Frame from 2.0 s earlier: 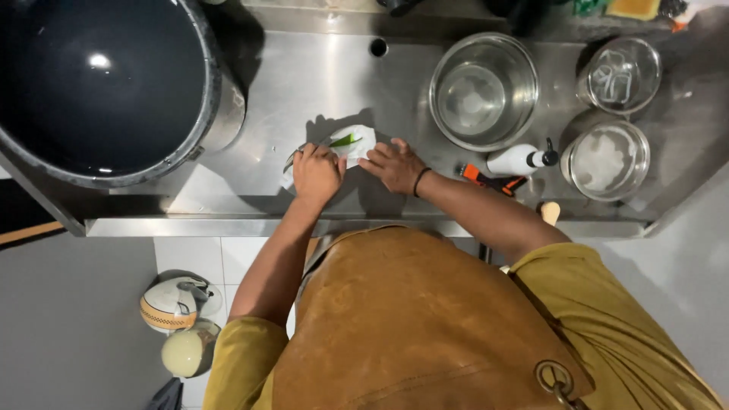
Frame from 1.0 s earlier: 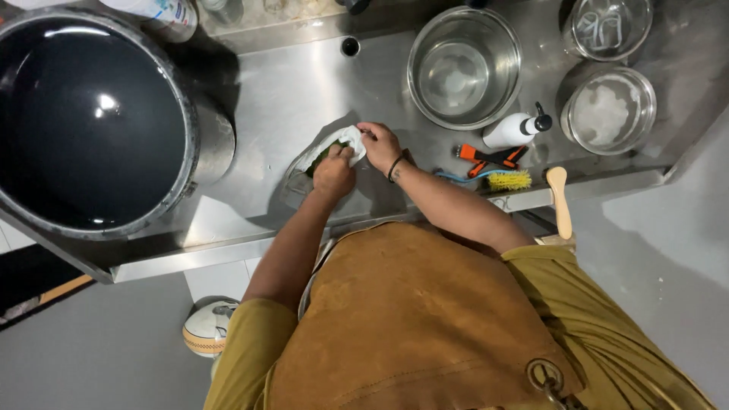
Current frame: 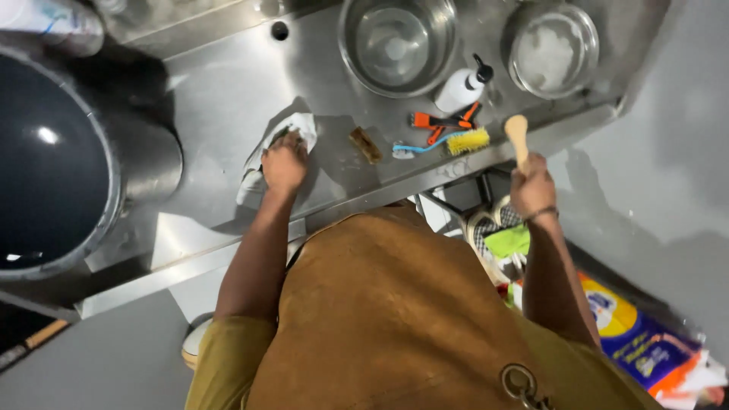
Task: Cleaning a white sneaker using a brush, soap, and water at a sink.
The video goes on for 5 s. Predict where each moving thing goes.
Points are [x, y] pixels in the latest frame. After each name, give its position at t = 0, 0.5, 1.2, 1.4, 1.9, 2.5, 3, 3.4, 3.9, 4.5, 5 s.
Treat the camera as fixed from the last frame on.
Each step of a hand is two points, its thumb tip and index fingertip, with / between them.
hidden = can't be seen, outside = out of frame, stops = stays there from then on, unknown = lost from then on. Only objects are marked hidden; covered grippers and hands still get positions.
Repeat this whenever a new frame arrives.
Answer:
white sneaker with green insole: [273, 148] [272, 155] [263, 156] [266, 152] [269, 154] [265, 162] [270, 158] [271, 152] [282, 150] [289, 159] [282, 154]
wooden long-handled brush: [519, 142] [404, 50] [309, 154] [306, 153] [298, 177] [282, 160] [289, 145] [336, 73] [347, 97] [306, 152] [315, 146]
left hand: [303, 148]/[297, 138] [274, 164]/[273, 155] [280, 168]/[280, 159] [281, 172]/[277, 158] [275, 174]/[276, 161] [284, 178]/[285, 182] [278, 172]/[279, 178] [264, 179]/[257, 163] [266, 149]/[264, 133] [282, 154]/[276, 145] [266, 154]/[264, 139]
right hand: [508, 173]/[523, 159] [419, 82]/[420, 65] [328, 176]/[328, 158] [325, 177]/[327, 161] [322, 173]/[314, 166] [289, 149]/[297, 147] [302, 143]/[312, 140] [359, 89]/[356, 74] [370, 113]/[368, 98] [316, 154]/[319, 145] [338, 157]/[329, 136]

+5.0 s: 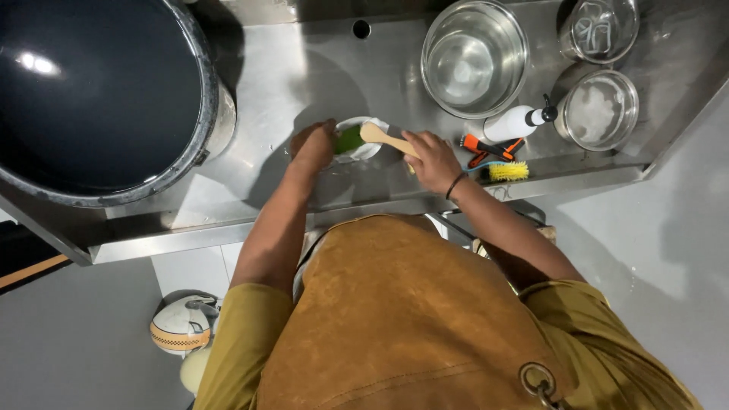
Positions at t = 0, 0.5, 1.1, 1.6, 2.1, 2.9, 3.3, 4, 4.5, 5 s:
white sneaker with green insole: [344, 141] [334, 142] [334, 132] [332, 132] [340, 136] [350, 131] [362, 129] [367, 131] [360, 128] [347, 140]
wooden long-handled brush: [390, 140] [392, 151] [376, 146] [378, 119] [389, 109] [478, 81] [413, 133] [404, 129] [421, 114] [478, 163]
left hand: [330, 138]/[330, 123] [301, 149]/[286, 151] [294, 139]/[294, 149] [290, 138]/[298, 158] [297, 143]/[300, 162] [309, 132]/[293, 138] [332, 130]/[312, 124] [340, 133]/[316, 123] [317, 127]/[300, 133] [304, 154]/[298, 158]
right hand: [404, 155]/[401, 134] [408, 156]/[405, 146] [393, 150]/[389, 140] [384, 144]/[386, 136] [400, 124]/[394, 127] [480, 109]/[484, 93] [426, 142]/[420, 128] [407, 133]/[403, 123] [426, 126]/[425, 114] [480, 181]/[485, 175]

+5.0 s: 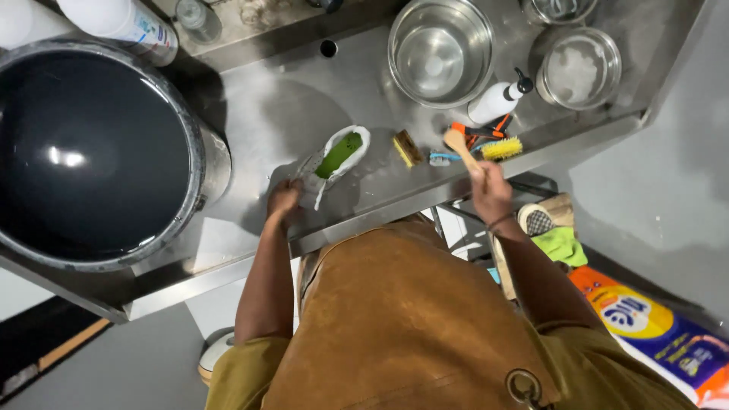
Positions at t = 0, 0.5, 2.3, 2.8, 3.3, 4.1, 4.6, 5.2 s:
white sneaker with green insole: [334, 158] [335, 164] [358, 172] stops
wooden long-handled brush: [465, 153] [489, 183] [489, 194] stops
white tissue sheet: hidden hidden outside [686, 405] [666, 399] [607, 299] [616, 316] [607, 319]
left hand: [301, 178]/[297, 183] [328, 165]/[321, 157] unknown
right hand: [474, 169]/[478, 161] [491, 205]/[494, 203] outside [684, 409]/outside [667, 407]/[666, 406] [600, 321]/[604, 319] [623, 331]/[643, 333] [604, 324]/[620, 324]

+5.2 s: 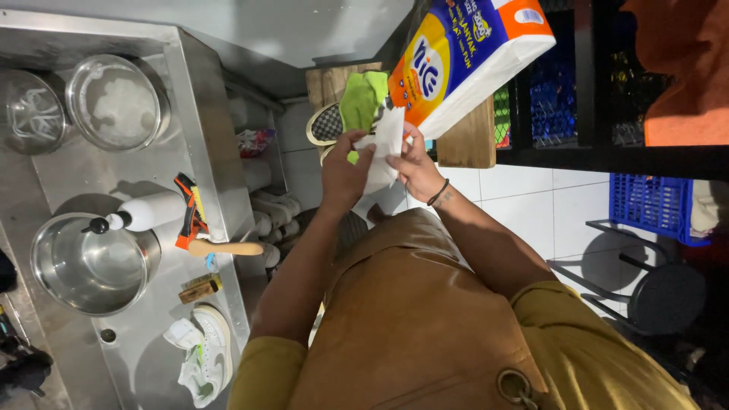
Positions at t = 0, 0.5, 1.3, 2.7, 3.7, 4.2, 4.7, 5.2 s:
white tissue sheet: [383, 148] [368, 147] [275, 173] outside outside outside outside outside
white tissue sheet: hidden [396, 121] [367, 126] [284, 262] stops
left hand: [372, 147]/[365, 134] [355, 131]/[355, 117] [221, 187]/[208, 170] outside outside outside outside outside
right hand: [387, 156]/[400, 123] [385, 135]/[387, 128] [373, 133]/[382, 130] outside outside/[109, 405] outside outside/[139, 404] [160, 400]/[141, 394]

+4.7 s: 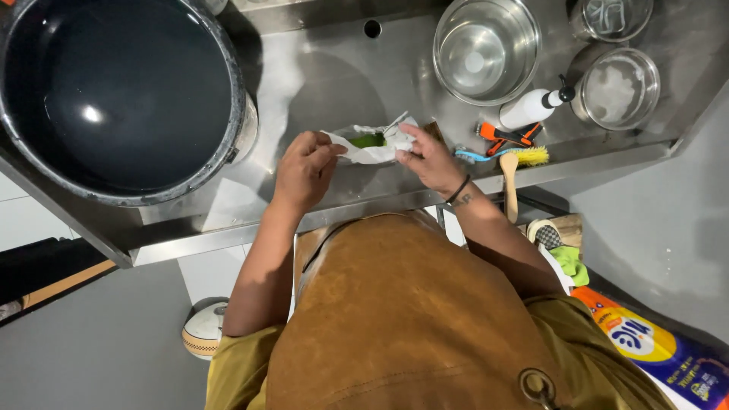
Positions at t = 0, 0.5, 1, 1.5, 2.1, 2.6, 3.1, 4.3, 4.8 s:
white tissue sheet: [370, 150] [377, 143] [373, 160] [338, 138] [346, 134] [348, 140] [345, 138] [351, 145] [357, 148]
left hand: [331, 152]/[342, 150] [326, 151]/[334, 148] [331, 153]/[337, 153] [337, 138]/[345, 135] [324, 132]/[324, 137] [334, 148]/[338, 153] [331, 144]/[330, 152] [340, 155]/[342, 153] [343, 155]/[340, 126]
right hand: [397, 152]/[400, 128] [414, 156]/[419, 136] [396, 171]/[407, 151] [346, 177]/[351, 141] [371, 148]/[367, 152] [361, 153]/[364, 154] [346, 172]/[359, 175] [382, 151]/[372, 148] [380, 151]/[377, 153]

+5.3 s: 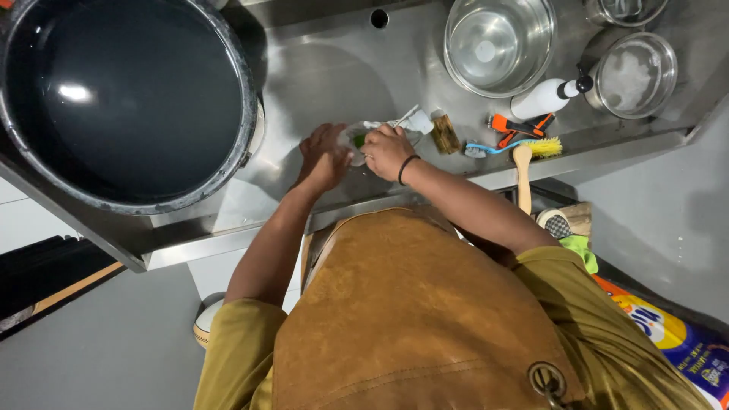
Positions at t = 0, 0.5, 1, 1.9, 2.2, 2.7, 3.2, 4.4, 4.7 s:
white sneaker with green insole: [367, 139] [377, 134] [384, 134] [377, 138] [385, 136] [358, 112] [344, 125] [329, 126] [325, 113]
wooden long-handled brush: [523, 178] [523, 178] [525, 170] [398, 152] [428, 115] [505, 61] [364, 127] [338, 164] [367, 144]
white tissue sheet: [354, 146] [370, 148] [373, 146] [369, 142] [376, 143] [342, 126] [331, 145] [319, 144] [315, 129]
left hand: [352, 155]/[354, 144] [360, 153]/[352, 152] [357, 151]/[355, 158] [371, 156]/[368, 144] [375, 151]/[370, 134] [356, 143]/[349, 129] [313, 141]/[304, 139] [318, 166]/[303, 136] [324, 152]/[309, 135]
right hand: [364, 156]/[369, 156] [381, 157]/[373, 144] [508, 183]/[536, 162] [409, 172]/[409, 150] [434, 147]/[436, 137] [507, 84]/[516, 62] [384, 149]/[378, 132] [358, 160]/[355, 159] [375, 150]/[376, 142]

